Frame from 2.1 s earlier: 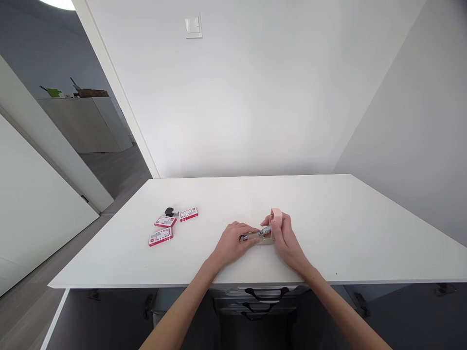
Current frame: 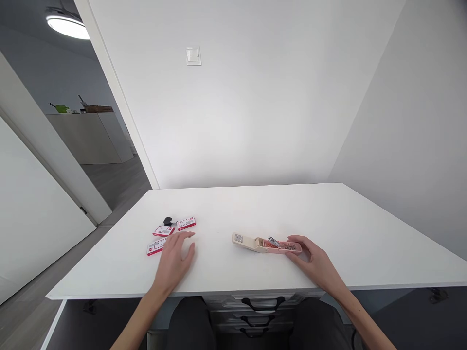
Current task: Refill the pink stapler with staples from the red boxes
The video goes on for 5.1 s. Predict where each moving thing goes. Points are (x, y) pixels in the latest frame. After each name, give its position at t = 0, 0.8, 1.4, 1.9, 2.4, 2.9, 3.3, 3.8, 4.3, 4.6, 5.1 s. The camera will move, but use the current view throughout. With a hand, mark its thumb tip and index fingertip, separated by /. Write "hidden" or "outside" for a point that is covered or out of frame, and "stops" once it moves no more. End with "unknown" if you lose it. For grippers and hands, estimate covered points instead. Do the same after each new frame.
red and white staple box: (156, 246) (210, 244) (235, 255) (240, 253) (240, 254) (237, 257) (235, 256) (234, 253) (229, 243) (224, 248) (225, 256)
left hand: (193, 245)/(194, 236) (204, 250)/(201, 240) (229, 260)/(225, 242) (231, 263)/(229, 249) (231, 262)/(232, 255) (235, 267)/(233, 246) (233, 266)/(234, 253) (231, 261)/(231, 247) (213, 246)/(230, 248) (206, 253)/(222, 255) (214, 265)/(222, 256)
right hand: (289, 251)/(289, 240) (293, 246)/(294, 235) (262, 268)/(260, 260) (245, 264)/(245, 250) (244, 265)/(245, 251) (241, 270)/(240, 255) (245, 264)/(241, 254) (246, 263)/(243, 245) (248, 248)/(240, 248) (243, 255)/(239, 253) (236, 252)/(235, 250)

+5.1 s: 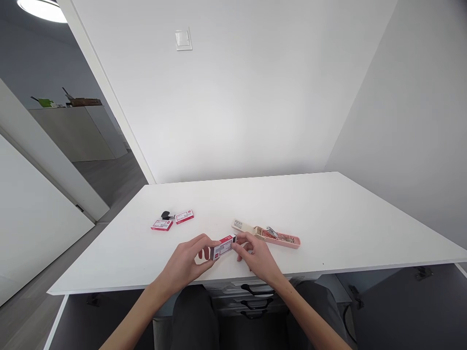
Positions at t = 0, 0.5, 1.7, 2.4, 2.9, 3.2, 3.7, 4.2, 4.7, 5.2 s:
red and white staple box: (223, 247) (227, 242) (233, 223) (233, 224) (228, 233) (227, 236) (226, 237) (227, 239) (230, 244) (199, 227)
left hand: (212, 256)/(220, 246) (207, 243)/(225, 248) (232, 217)/(234, 212) (232, 220)/(233, 215) (222, 228)/(223, 231) (222, 234)/(220, 225) (222, 235)/(220, 226) (224, 237)/(224, 228) (227, 241)/(233, 232) (198, 224)/(194, 217)
right hand: (233, 243)/(233, 241) (240, 237)/(233, 234) (236, 242)/(233, 250) (241, 240)/(243, 235) (241, 238)/(239, 232) (240, 238)/(238, 236) (240, 238)/(237, 236) (237, 242)/(237, 239) (233, 254)/(235, 240) (241, 239)/(238, 239)

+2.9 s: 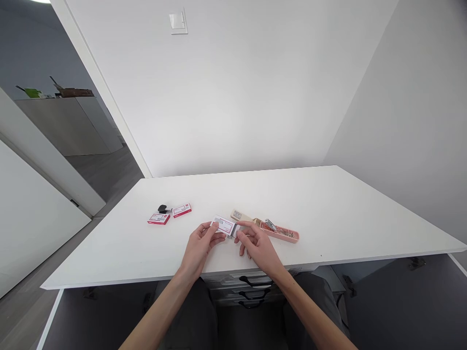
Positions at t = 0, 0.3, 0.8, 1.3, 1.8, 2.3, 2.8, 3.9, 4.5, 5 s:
red and white staple box: (225, 227) (225, 230) (225, 232) (226, 234) (229, 239) (195, 221) (177, 224) stops
small strip of staples: (231, 235) (231, 235) (231, 235) (231, 235) (231, 235) (231, 235) (231, 235) (230, 240) (232, 232) (244, 232)
left hand: (219, 222)/(220, 225) (219, 228)/(217, 219) (219, 229)/(217, 219) (221, 230)/(222, 221) (224, 235)/(230, 226) (194, 218)/(191, 211) (174, 221)/(168, 216) (232, 244)/(238, 241) (233, 235)/(233, 239) (241, 229)/(247, 234)
right hand: (239, 231)/(236, 225) (238, 232)/(235, 230) (237, 232)/(235, 230) (235, 236)/(234, 233) (230, 247)/(232, 234) (238, 232)/(235, 233) (238, 236)/(236, 235) (234, 238)/(233, 251) (236, 245)/(233, 231) (247, 239)/(239, 231)

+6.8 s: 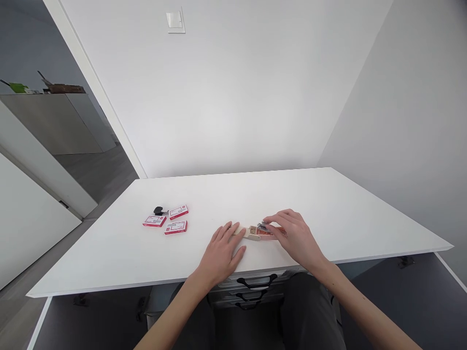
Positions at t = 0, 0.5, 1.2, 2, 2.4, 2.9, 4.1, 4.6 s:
pink stapler: (259, 232) (257, 235) (258, 236) (259, 234) (263, 234) (261, 233) (249, 232) (238, 234)
left hand: (244, 248)/(248, 230) (242, 250)/(248, 232) (242, 250)/(248, 232) (242, 250)/(248, 233) (242, 250)/(247, 233) (242, 250)/(246, 230) (243, 233)/(246, 230) (235, 231)/(238, 229)
right hand: (269, 224)/(264, 225) (270, 231)/(265, 231) (271, 230)/(265, 231) (264, 232)/(262, 230) (281, 237)/(282, 223) (275, 230)/(273, 227) (252, 226)/(259, 230) (246, 231)/(247, 230)

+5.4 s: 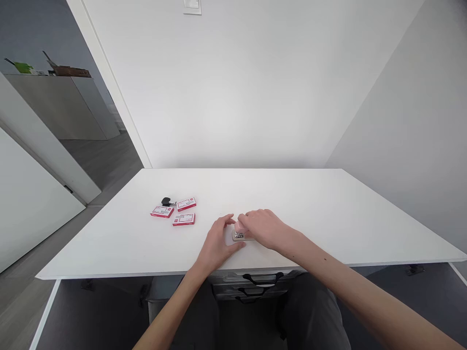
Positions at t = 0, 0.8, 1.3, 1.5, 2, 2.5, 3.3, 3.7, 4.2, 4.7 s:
pink stapler: (250, 229) (257, 225) (313, 197) (321, 194) (316, 198) (296, 210) (287, 213) (281, 217) stops
red and white staple box: (184, 220) (184, 220) (184, 220) (184, 220) (184, 220) (184, 220) (273, 220) (283, 224) (294, 233) (294, 233)
red and white staple box: (186, 204) (186, 204) (186, 204) (186, 204) (186, 204) (186, 204) (186, 204) (186, 204) (195, 205) (206, 206)
left hand: (243, 243)/(235, 216) (241, 241)/(236, 218) (239, 234)/(236, 218) (238, 232)/(236, 218) (238, 232)/(238, 222) (198, 219)/(181, 209) (274, 231)/(272, 208) (278, 237)/(281, 212) (207, 207)/(203, 195) (213, 217)/(213, 205)
right hand: (249, 232)/(249, 236) (266, 229)/(265, 225) (314, 201)/(319, 202) (320, 198)/(328, 200) (314, 201)/(323, 205) (296, 218)/(304, 222) (289, 228)/(290, 222) (282, 233)/(283, 226) (293, 217)/(289, 223) (293, 218)/(289, 225)

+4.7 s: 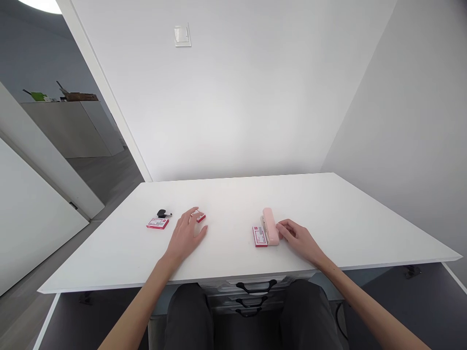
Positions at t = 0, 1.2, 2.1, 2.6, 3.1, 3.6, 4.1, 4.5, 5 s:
red and white staple box: (197, 217) (263, 231) (266, 238) stops
red and white staple box: (158, 223) (158, 223) (204, 221) (262, 229) stops
black-headed keys: (163, 214) (163, 214) (163, 214) (163, 214) (163, 214) (168, 213) (192, 216) (192, 215) (230, 211)
left hand: (205, 227)/(205, 216) (264, 245)/(259, 219) (210, 228)/(199, 212) (266, 241)/(259, 217) (240, 223)/(235, 209) (182, 213)/(171, 208) (196, 221)/(193, 208) (196, 219)/(193, 213) (236, 213)/(236, 211)

